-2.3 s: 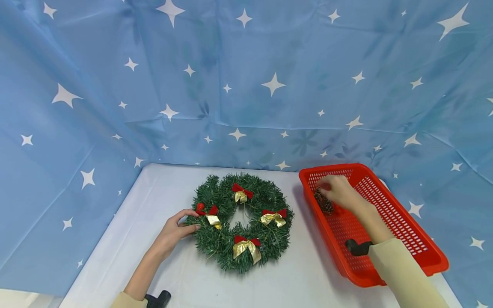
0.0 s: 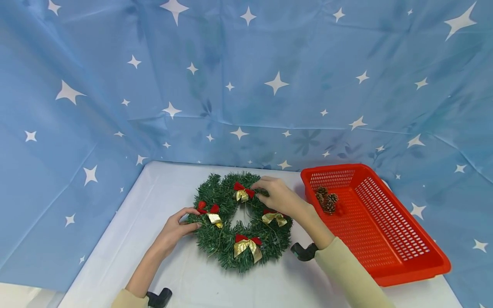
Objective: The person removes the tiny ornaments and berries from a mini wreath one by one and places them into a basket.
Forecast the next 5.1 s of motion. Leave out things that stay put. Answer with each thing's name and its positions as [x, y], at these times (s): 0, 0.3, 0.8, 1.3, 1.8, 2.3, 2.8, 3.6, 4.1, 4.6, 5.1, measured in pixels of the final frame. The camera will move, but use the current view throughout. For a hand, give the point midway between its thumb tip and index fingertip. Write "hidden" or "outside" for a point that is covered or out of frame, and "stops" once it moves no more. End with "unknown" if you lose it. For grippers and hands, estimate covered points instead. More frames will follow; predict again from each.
small red ball ornament: [202, 204] [202, 204] [202, 204] [202, 204] [202, 204] [201, 206] [200, 206] [202, 206] [203, 205] [207, 205] [216, 205]
right hand: [257, 193] [248, 195] [233, 200] [219, 206] [209, 208] [204, 207] [202, 207] [204, 210] [207, 208] [209, 208] [219, 207]

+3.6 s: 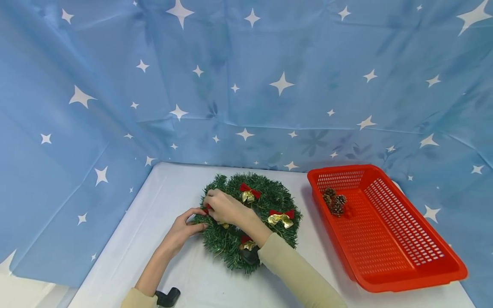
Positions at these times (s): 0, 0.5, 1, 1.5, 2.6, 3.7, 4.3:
small red ball ornament: [208, 207] [210, 205] [213, 206] [222, 206] [260, 202] [307, 194] [330, 194]
right hand: [210, 211] [214, 208] [215, 209] [224, 208] [261, 206] [308, 197] [330, 196]

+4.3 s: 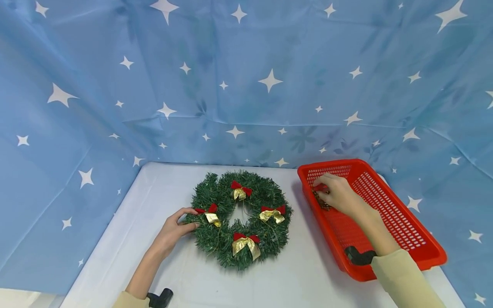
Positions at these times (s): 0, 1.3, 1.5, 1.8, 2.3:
small red ball ornament: [320, 188] [338, 199] stops
right hand: [320, 191] [342, 200] stops

